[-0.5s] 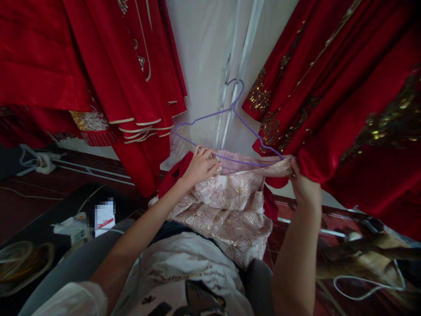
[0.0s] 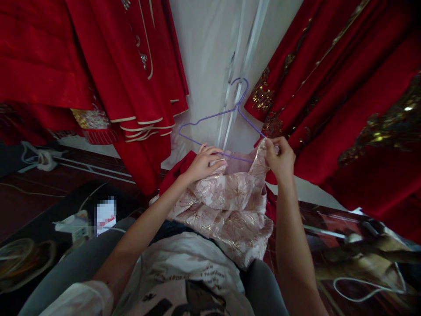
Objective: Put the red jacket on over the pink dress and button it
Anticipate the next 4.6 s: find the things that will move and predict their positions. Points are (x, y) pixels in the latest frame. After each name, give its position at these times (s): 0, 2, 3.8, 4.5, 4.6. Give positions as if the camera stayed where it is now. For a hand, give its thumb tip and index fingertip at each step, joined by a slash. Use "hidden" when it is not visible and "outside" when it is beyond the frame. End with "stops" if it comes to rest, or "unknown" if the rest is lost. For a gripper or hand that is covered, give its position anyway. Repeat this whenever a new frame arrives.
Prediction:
pink brocade dress: (228, 204) (222, 196) (228, 197) stops
red jacket with beaded tassel: (176, 175) hidden (208, 145) stops

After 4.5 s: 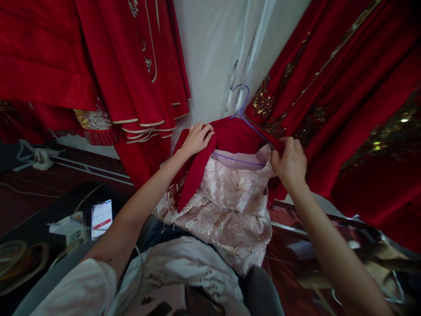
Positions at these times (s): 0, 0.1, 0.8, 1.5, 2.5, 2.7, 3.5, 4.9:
pink brocade dress: (228, 204) (227, 204) (219, 220) (219, 227) (220, 230) (220, 229) (221, 230) (219, 225)
red jacket with beaded tassel: (210, 149) (210, 149) (219, 156) (222, 165) (226, 171) (226, 170) (227, 171) (222, 170)
purple clothes hanger: (239, 125) (239, 125) (240, 117) stops
left hand: (214, 134)/(213, 133) (215, 134)/(213, 133) (215, 138)/(211, 136) (225, 177)/(223, 176) (227, 169)/(230, 161) (231, 166)/(231, 162) (233, 161)/(231, 162) (203, 175)/(199, 163)
right hand: (278, 151)/(280, 142) (283, 152)/(286, 142) (234, 170)/(234, 167) (233, 176)/(240, 165) (236, 161)/(236, 154) (236, 158)/(235, 153) (235, 160)/(236, 153) (239, 189)/(239, 172)

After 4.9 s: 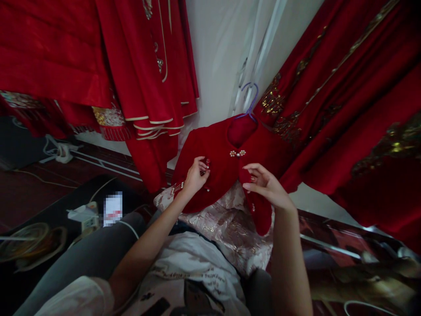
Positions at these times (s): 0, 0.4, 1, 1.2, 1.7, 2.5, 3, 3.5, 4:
left hand: (208, 171)/(205, 160) (210, 167)/(209, 162) (212, 167)/(212, 163) (210, 166)/(212, 163) (209, 166)/(211, 164) (207, 195)/(210, 185) (208, 187)/(213, 182) (207, 185)/(208, 185) (210, 190)/(209, 186)
right hand: (244, 186)/(244, 170) (214, 170)/(219, 162) (214, 168)/(217, 159) (215, 168)/(217, 159) (216, 164)/(215, 160) (225, 193)/(226, 186) (228, 188)/(226, 183) (231, 197)/(231, 189) (213, 191)/(210, 184)

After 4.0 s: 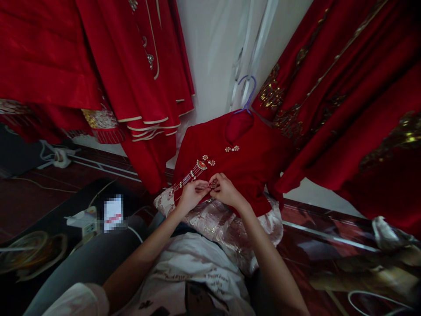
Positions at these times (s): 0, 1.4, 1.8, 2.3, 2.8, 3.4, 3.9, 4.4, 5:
left hand: (210, 190)/(209, 186) (209, 187)/(210, 185) (211, 188)/(210, 188) (211, 188)/(210, 188) (209, 168)/(210, 163) (215, 161)/(216, 162) (234, 152)/(234, 148) (239, 150)/(238, 150) (212, 146)/(217, 126)
right hand: (213, 191)/(210, 184) (225, 189)/(220, 189) (221, 189)/(218, 186) (217, 189)/(217, 187) (217, 191)/(220, 189) (218, 192)/(222, 191) (227, 196)/(230, 199) (230, 195)/(230, 196) (224, 138)/(232, 134)

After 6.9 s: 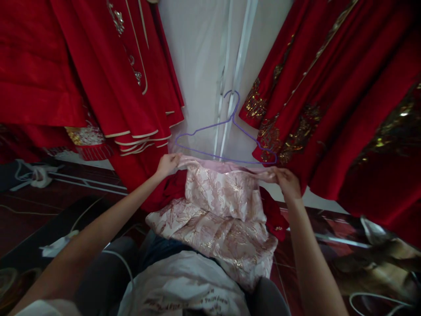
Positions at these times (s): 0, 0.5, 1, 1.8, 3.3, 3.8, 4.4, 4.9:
pink brocade dress: (220, 212) (224, 212) (225, 218) (228, 216) (222, 210) stops
left hand: (182, 153)/(181, 162) (217, 164)/(214, 165) (213, 167)/(210, 170) (215, 168)/(211, 171) (182, 135)/(180, 145) unknown

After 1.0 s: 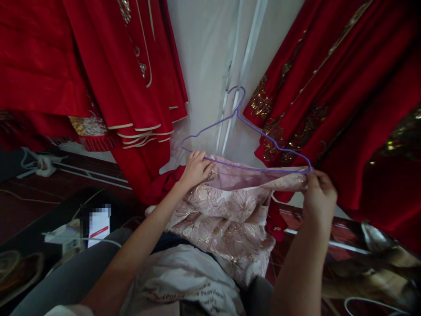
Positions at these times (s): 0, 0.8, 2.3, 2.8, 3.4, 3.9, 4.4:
pink brocade dress: (224, 215) (227, 213) (222, 207) stops
red jacket with beaded tassel: (168, 183) (168, 183) (168, 183) (168, 183) (167, 182) (167, 184) (165, 174)
left hand: (215, 164)/(211, 167) (217, 165)/(212, 168) (184, 130)/(182, 140) unknown
right hand: (308, 172)/(306, 172) (294, 148)/(293, 150) (276, 141)/(276, 150) stops

